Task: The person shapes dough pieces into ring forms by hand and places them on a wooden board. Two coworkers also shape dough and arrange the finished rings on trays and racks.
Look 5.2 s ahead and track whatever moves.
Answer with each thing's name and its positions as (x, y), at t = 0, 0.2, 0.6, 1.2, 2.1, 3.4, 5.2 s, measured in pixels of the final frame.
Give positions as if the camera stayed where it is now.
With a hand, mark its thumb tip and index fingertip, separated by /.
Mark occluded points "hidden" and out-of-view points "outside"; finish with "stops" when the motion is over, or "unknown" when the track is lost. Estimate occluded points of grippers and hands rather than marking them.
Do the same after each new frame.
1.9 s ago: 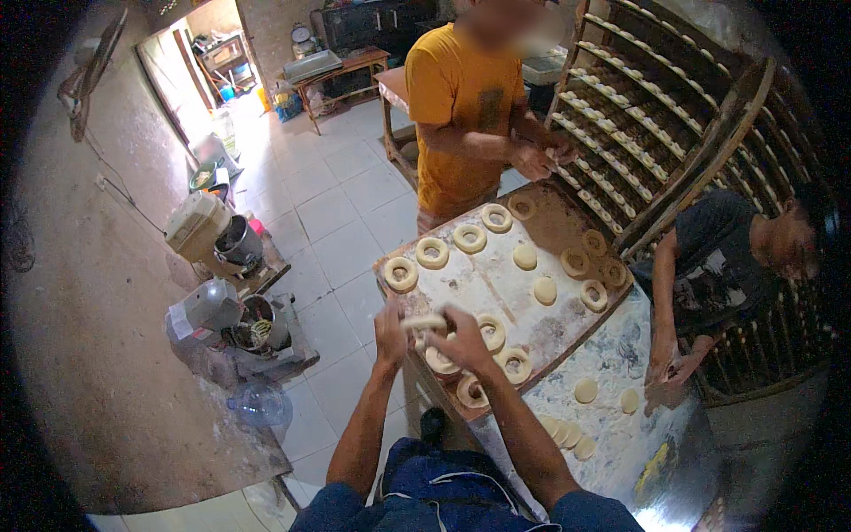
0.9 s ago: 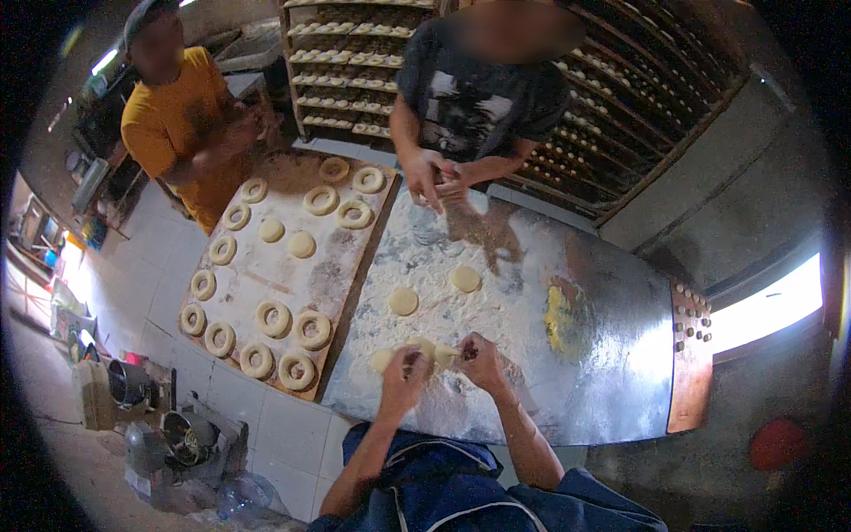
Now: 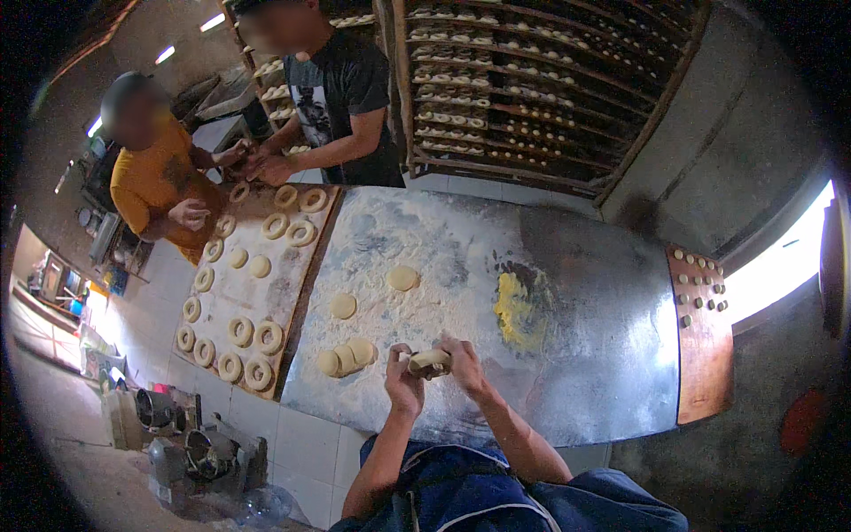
dough piece: (428, 360) (432, 371) (418, 376) (339, 399) (217, 320) stops
dough piece: (362, 351) (362, 351) (362, 351) (362, 351) (362, 351) (406, 355) (375, 382)
left hand: (402, 357)/(409, 349) (411, 356)/(422, 362) (395, 358)/(406, 371) (324, 379)/(333, 388) (202, 317)/(205, 322) (403, 357)/(405, 349) (369, 367)/(364, 378)
right hand: (444, 340)/(438, 354) (437, 360)/(431, 364) (434, 355)/(420, 371) (337, 385)/(341, 393) (224, 320)/(229, 298) (410, 365)/(426, 328) (381, 372)/(381, 385)

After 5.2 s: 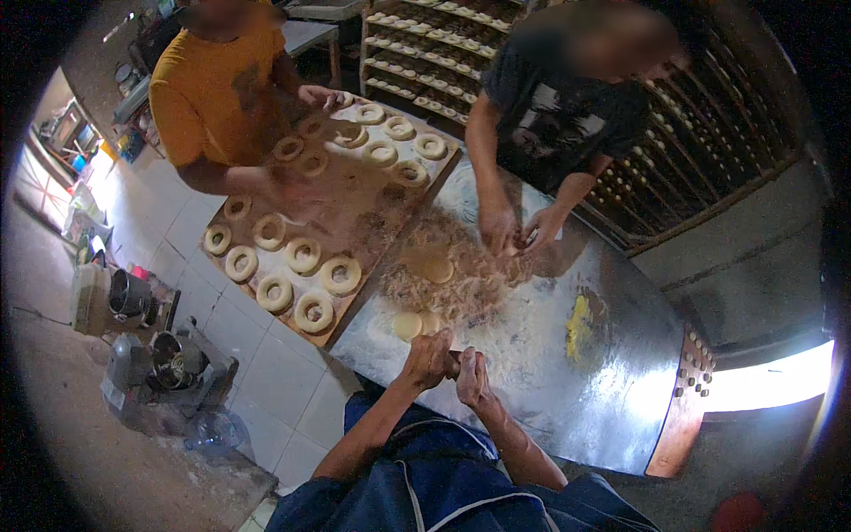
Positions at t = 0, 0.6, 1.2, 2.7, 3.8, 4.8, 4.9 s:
dough piece: (453, 359) (412, 352) (373, 232) (365, 231) stops
dough piece: (428, 323) (428, 323) (428, 323) (513, 365) (480, 362) (361, 281) (360, 280)
left hand: (454, 343)/(440, 351) (397, 330)/(401, 325) (358, 213)/(348, 212) (504, 366)/(500, 347) (468, 336)/(465, 350) (350, 263)/(355, 276) (350, 260)/(351, 271)
right hand: (464, 351)/(448, 361) (420, 347)/(418, 344) (397, 255)/(413, 239) (515, 380)/(517, 343) (488, 349)/(477, 363) (366, 266)/(365, 285) (352, 268)/(361, 282)

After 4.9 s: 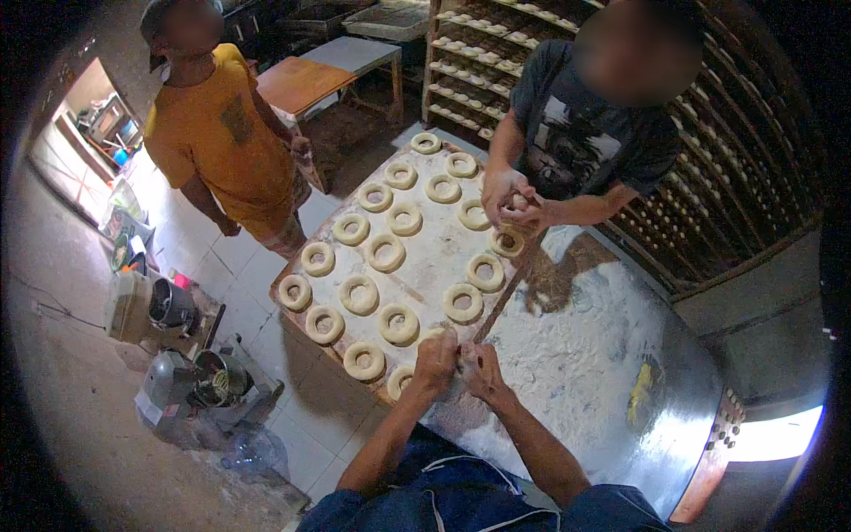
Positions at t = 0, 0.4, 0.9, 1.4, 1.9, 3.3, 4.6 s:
dough piece: (461, 359) (427, 277) (423, 280) (423, 280) (423, 280) hidden hidden
dough piece: hidden hidden hidden hidden hidden (486, 381) (603, 438)
dough piece: hidden hidden hidden hidden hidden (404, 387) (546, 393)
left hand: (450, 336)/(448, 345) (394, 260)/(401, 274) (390, 375)/(386, 369) (525, 423)/(524, 415) (480, 436)/(477, 425) (412, 389)/(403, 374) (598, 437)/(598, 422)
right hand: (456, 349)/(458, 357) (437, 294)/(446, 279) (502, 421)/(510, 403) (540, 420)/(544, 417) (565, 444)/(567, 437) (484, 393)/(492, 377) (617, 428)/(607, 417)

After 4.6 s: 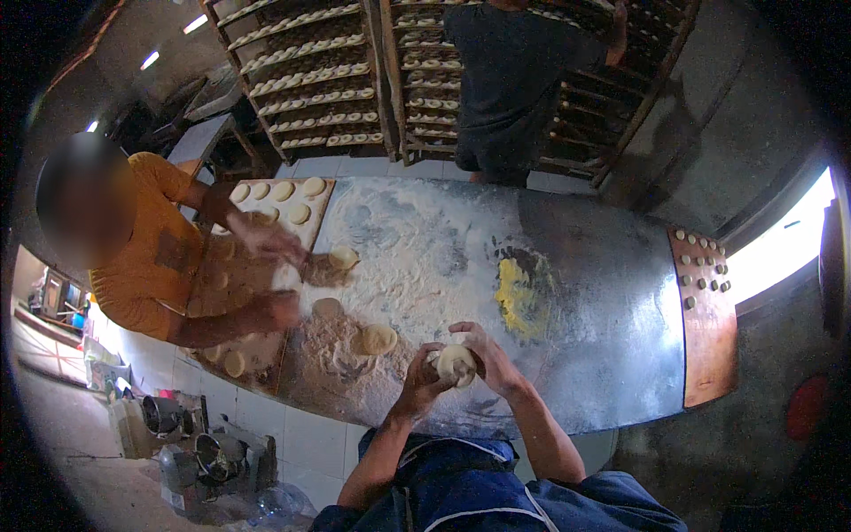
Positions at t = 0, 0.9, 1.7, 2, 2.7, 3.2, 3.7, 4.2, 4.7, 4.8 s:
dough piece: (453, 362) (397, 371) (262, 366) stops
dough piece: (264, 304) (264, 304) (264, 304) (264, 304) (304, 342) (420, 333) (452, 359) (463, 362) (450, 378) (439, 383)
dough piece: (234, 363) (234, 363) (234, 363) (234, 363) (234, 367) (355, 334) stops
left hand: (444, 362)/(438, 346) (385, 352)/(394, 365) (250, 366)/(259, 371) (262, 370)/(256, 369) (239, 367)/(230, 368) (403, 347)/(395, 332) (443, 359)/(440, 341) (457, 354)/(454, 356) (442, 360)/(445, 366) (421, 359)/(431, 368)
right hand: (465, 344)/(454, 336) (396, 361)/(401, 368) (277, 376)/(279, 352) (272, 352)/(269, 331) (304, 351)/(310, 339) (428, 338)/(439, 333) (459, 371)/(456, 341) (469, 350)/(462, 372) (453, 383)/(449, 370) (444, 374)/(441, 375)

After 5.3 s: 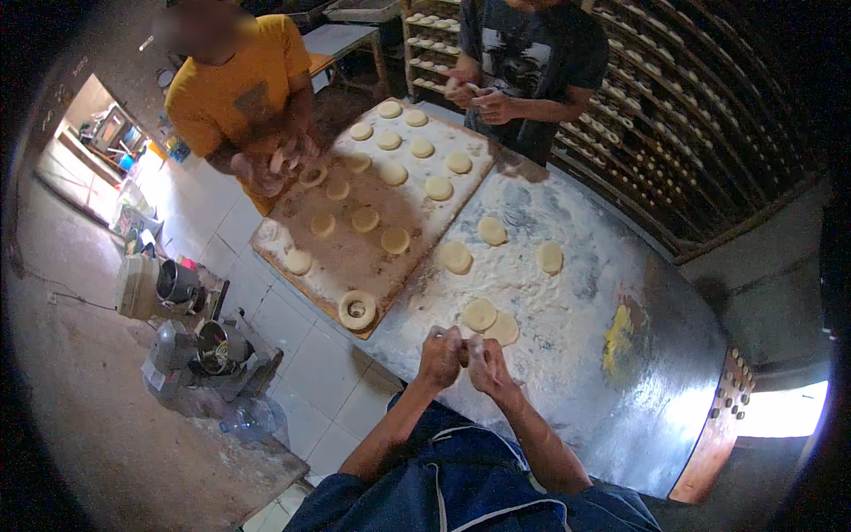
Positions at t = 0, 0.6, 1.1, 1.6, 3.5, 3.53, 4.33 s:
dough piece: (464, 348) (382, 273) stops
dough piece: (395, 239) (395, 239) (403, 247) (517, 288) (517, 362) (513, 357) (321, 296)
dough piece: (364, 219) (364, 219) (364, 219) (422, 236) (449, 288) stops
left hand: (459, 333)/(459, 344) (375, 265)/(366, 264) (373, 254)/(367, 234) (432, 251)/(421, 230) (514, 340)/(514, 353) (507, 336)/(508, 349) (295, 284)/(310, 292)
right hand: (473, 337)/(461, 353) (399, 278)/(414, 255) (401, 249)/(404, 230) (514, 288)/(523, 279) (523, 353)/(517, 357) (520, 348)/(511, 357) (324, 297)/(333, 289)

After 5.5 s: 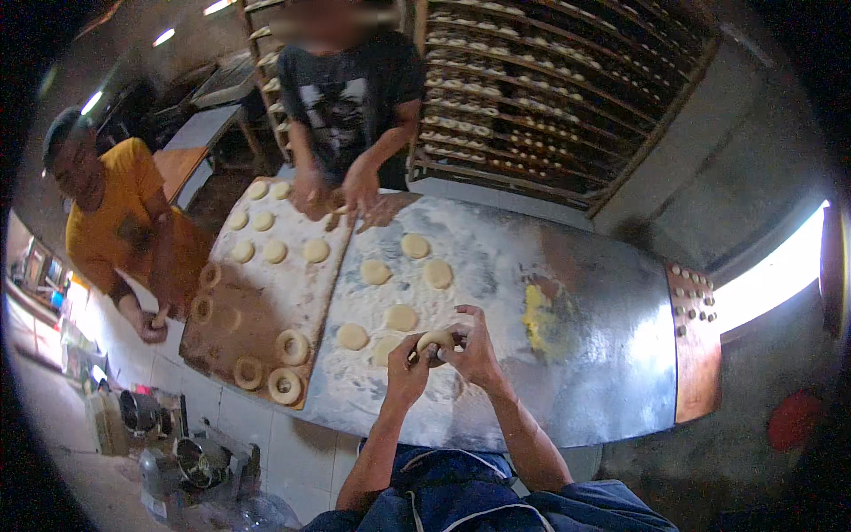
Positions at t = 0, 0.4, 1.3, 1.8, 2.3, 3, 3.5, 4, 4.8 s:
dough piece: (352, 336) (352, 336) (352, 336) (352, 336) (358, 341) (449, 391) (434, 383) (385, 386) (288, 376)
dough piece: (435, 344) (478, 359) (450, 372) (363, 358) (303, 308) stops
left hand: (432, 344)/(432, 337) (483, 362)/(477, 344) (429, 350)/(440, 361) (333, 342)/(346, 346) (333, 375)/(323, 366) (447, 400)/(440, 375) (427, 374)/(429, 379) (354, 374)/(365, 387) (250, 362)/(267, 368)
right hand: (442, 348)/(455, 311) (500, 337)/(485, 350) (462, 356)/(456, 368) (367, 344)/(363, 344) (363, 344)/(362, 327) (454, 395)/(446, 367) (440, 389)/(435, 380) (372, 375)/(386, 396) (269, 374)/(277, 374)

